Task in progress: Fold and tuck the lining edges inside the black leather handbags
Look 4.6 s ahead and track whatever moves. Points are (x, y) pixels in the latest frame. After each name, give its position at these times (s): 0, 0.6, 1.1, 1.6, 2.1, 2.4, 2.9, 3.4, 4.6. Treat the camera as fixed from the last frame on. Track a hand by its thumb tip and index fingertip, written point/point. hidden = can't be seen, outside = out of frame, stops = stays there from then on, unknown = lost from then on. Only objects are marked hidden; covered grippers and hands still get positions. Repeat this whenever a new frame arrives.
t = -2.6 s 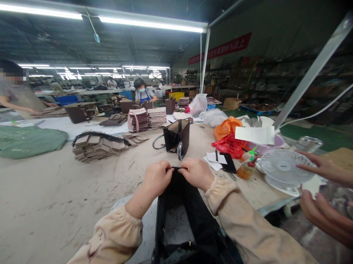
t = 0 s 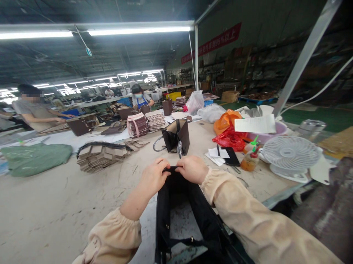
left hand: (168, 172)/(169, 169) (167, 170)/(168, 171) (167, 168)/(167, 170) (167, 168)/(167, 169) (166, 170)/(166, 163) (167, 170)/(169, 172) (166, 171)/(167, 173) (166, 171)/(166, 173) (166, 169)/(169, 167)
right hand: (176, 169)/(179, 171) (176, 168)/(179, 171) (176, 167)/(180, 171) (176, 167)/(180, 170) (173, 167)/(178, 170) (173, 167)/(178, 170) (173, 168)/(178, 171) (169, 168)/(172, 171) (173, 168)/(178, 171)

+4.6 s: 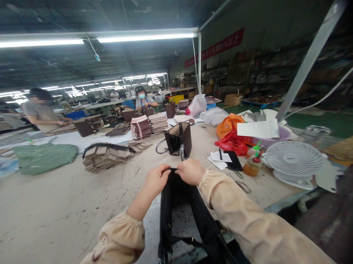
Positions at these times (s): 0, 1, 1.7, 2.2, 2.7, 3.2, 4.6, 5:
black leather handbag: (188, 219) (186, 223) (189, 225) (190, 221) (182, 251) (189, 255) (187, 239) (187, 239)
left hand: (168, 171)/(172, 170) (168, 174)/(164, 179) unknown
right hand: (176, 171)/(180, 174) (182, 172)/(185, 173) (182, 175)/(182, 172) (186, 173)/(188, 176) (191, 187)/(194, 188) (188, 192)/(190, 185) (182, 181)/(185, 183) (184, 180)/(188, 182)

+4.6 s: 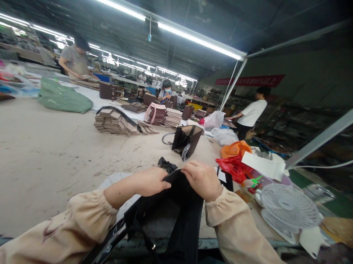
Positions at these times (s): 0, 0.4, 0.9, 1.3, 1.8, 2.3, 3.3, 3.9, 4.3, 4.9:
black leather handbag: (168, 219) (169, 219) (168, 219) (168, 219) (168, 198) (176, 185) (166, 218) (167, 222) (165, 215) (167, 205)
left hand: (170, 185)/(166, 188) (171, 185)/(164, 190) (171, 184)/(166, 188) (171, 184)/(167, 189) (169, 184)/(167, 187) (168, 185)/(167, 187) (172, 182)/(170, 186) (172, 181)/(171, 184) (173, 182)/(171, 183) (184, 173)/(177, 179)
right hand: (183, 169)/(185, 173) (186, 169)/(188, 173) (193, 166)/(190, 168) (186, 171)/(185, 172) (185, 168)/(183, 172) (190, 170)/(185, 173) (191, 168)/(187, 165) (176, 170)/(174, 170) (192, 165)/(188, 161) (216, 197)/(211, 190)

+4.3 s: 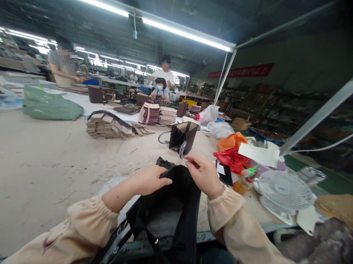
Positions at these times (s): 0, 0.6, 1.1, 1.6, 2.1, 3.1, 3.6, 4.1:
black leather handbag: (167, 214) (168, 204) (170, 199) (178, 180) (169, 195) (168, 207) (166, 201) (169, 203)
small white tissue wad: hidden (197, 175) (197, 175) (193, 176) (194, 179) (194, 191) stops
left hand: (172, 181)/(170, 182) (182, 171)/(175, 177) (177, 171)/(173, 174) (177, 169)/(174, 160) (141, 189)/(137, 187) (182, 166)/(180, 164) (181, 167)/(176, 167) (180, 165)/(180, 165)
right hand: (189, 162)/(184, 159) (216, 190)/(211, 184) (204, 187)/(203, 180) (195, 178)/(191, 178) (196, 181)/(190, 177) (199, 187)/(197, 183) (196, 189)/(193, 185) (196, 191)/(192, 188)

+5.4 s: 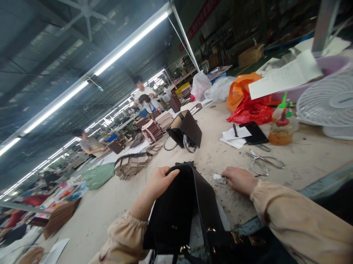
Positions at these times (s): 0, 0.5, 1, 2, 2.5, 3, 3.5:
black leather handbag: (185, 213) (187, 211) (185, 211) (184, 213) (187, 214) (181, 219) (182, 216)
left hand: (178, 171)/(173, 180) (175, 170)/(173, 178) (176, 171)/(172, 176) (161, 166)/(162, 175) (155, 178)/(155, 177) (162, 180)/(160, 192) (164, 170)/(166, 178)
right hand: (227, 177)/(223, 179) (227, 178)/(223, 181) (229, 180)/(224, 181) (226, 178)/(222, 180) (210, 176)/(205, 167) (191, 211)/(191, 174) (196, 200)/(193, 174)

